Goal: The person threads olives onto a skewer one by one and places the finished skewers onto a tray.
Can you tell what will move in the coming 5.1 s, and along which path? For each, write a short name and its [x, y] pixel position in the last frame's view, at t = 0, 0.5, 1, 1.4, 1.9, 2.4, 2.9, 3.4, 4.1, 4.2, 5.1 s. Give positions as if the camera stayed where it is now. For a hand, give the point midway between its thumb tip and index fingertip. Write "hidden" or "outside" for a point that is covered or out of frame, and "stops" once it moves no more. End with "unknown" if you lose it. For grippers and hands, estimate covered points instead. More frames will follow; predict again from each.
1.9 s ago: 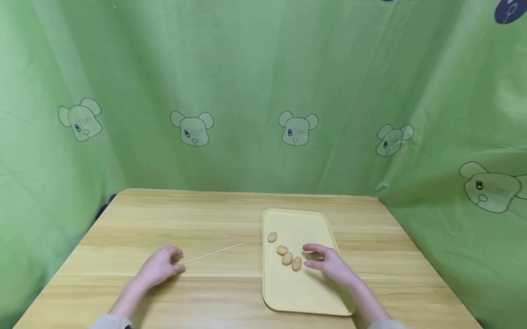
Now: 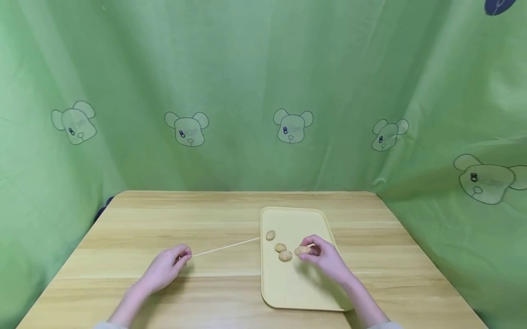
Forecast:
thin wooden skewer: [221, 249] [225, 248] [233, 253] [232, 254] [233, 255] [235, 257] [235, 255] [235, 255] [239, 253] stops
tan olive: [302, 250] [298, 249] [293, 248] [292, 249] [291, 252] [288, 255] [288, 251] [288, 252] [285, 248] stops
left hand: [206, 255] [212, 255] [220, 257] [220, 258] [219, 260] [221, 260] [221, 259] [223, 258] [226, 256] [226, 256] [230, 256]
right hand: [312, 250] [308, 249] [303, 247] [302, 248] [303, 252] [298, 254] [299, 249] [298, 250] [297, 247] stops

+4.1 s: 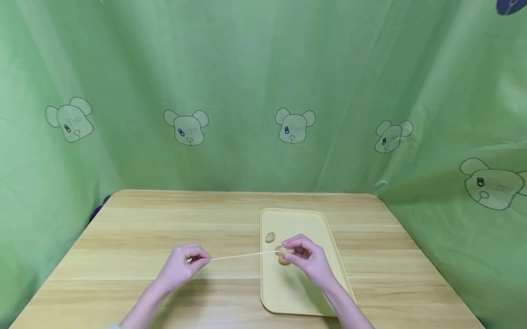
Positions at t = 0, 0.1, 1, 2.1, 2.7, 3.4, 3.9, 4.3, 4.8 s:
thin wooden skewer: [238, 256] [238, 256] [242, 255] [242, 253] [246, 252] [254, 254] [257, 254] stops
left hand: [225, 260] [225, 259] [229, 259] [227, 256] [231, 255] [239, 257] [243, 257] stops

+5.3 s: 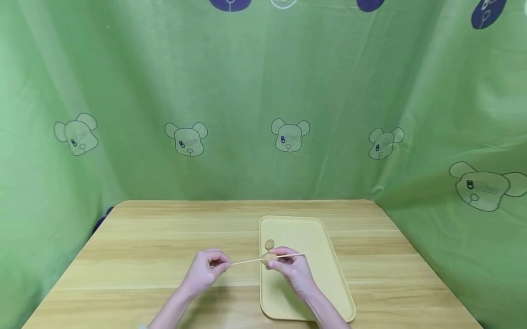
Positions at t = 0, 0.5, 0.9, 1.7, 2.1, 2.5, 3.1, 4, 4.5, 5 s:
thin wooden skewer: [259, 260] [263, 260] [263, 260] [263, 258] [264, 259] [262, 259] [257, 254] [244, 252] stops
tan olive: [269, 258] [266, 260] [263, 261] [265, 258] [263, 259] [261, 259] [258, 255] [242, 252] stops
left hand: [244, 264] [248, 264] [249, 264] [250, 259] [248, 260] [247, 261] [244, 256] [230, 255] stops
right hand: [282, 257] [278, 258] [275, 259] [278, 257] [275, 257] [272, 257] [273, 254] [300, 257] [296, 263] [304, 258]

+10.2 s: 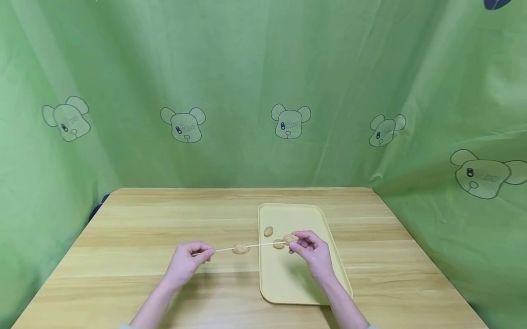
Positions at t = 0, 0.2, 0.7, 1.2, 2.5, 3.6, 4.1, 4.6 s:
thin wooden skewer: [243, 247] [244, 246] [243, 245] [245, 244] [251, 245] [258, 245] stops
tan olive: [240, 249] [241, 249] [241, 247] [243, 246] [248, 246] [254, 247] [257, 248] [260, 247]
tan olive: [290, 239] [290, 238] [290, 236] [289, 237] [286, 237] [282, 239] [279, 241] [278, 241]
left hand: [228, 251] [229, 251] [229, 250] [230, 248] [235, 249] [242, 249] [244, 250] [247, 250]

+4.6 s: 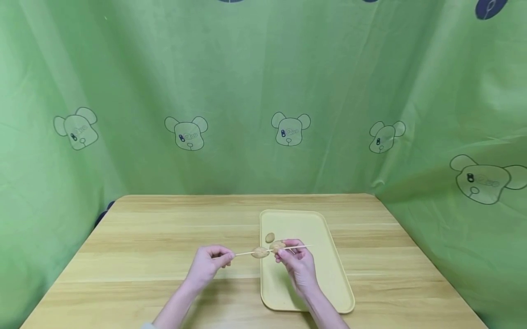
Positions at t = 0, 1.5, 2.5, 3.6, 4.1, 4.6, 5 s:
thin wooden skewer: [262, 251] [260, 255] [247, 249] [237, 249] stops
tan olive: [260, 252] [260, 257] [244, 252] [234, 252] stops
tan olive: [278, 246] [274, 248] [259, 244] [248, 243] stops
tan olive: [278, 250] [278, 250] [278, 250] [279, 249] [279, 250] [288, 246] [293, 245]
left hand: [248, 255] [247, 259] [233, 252] [223, 254] stops
right hand: [294, 247] [290, 248] [303, 238] [292, 246] [293, 247] [301, 243] [307, 242]

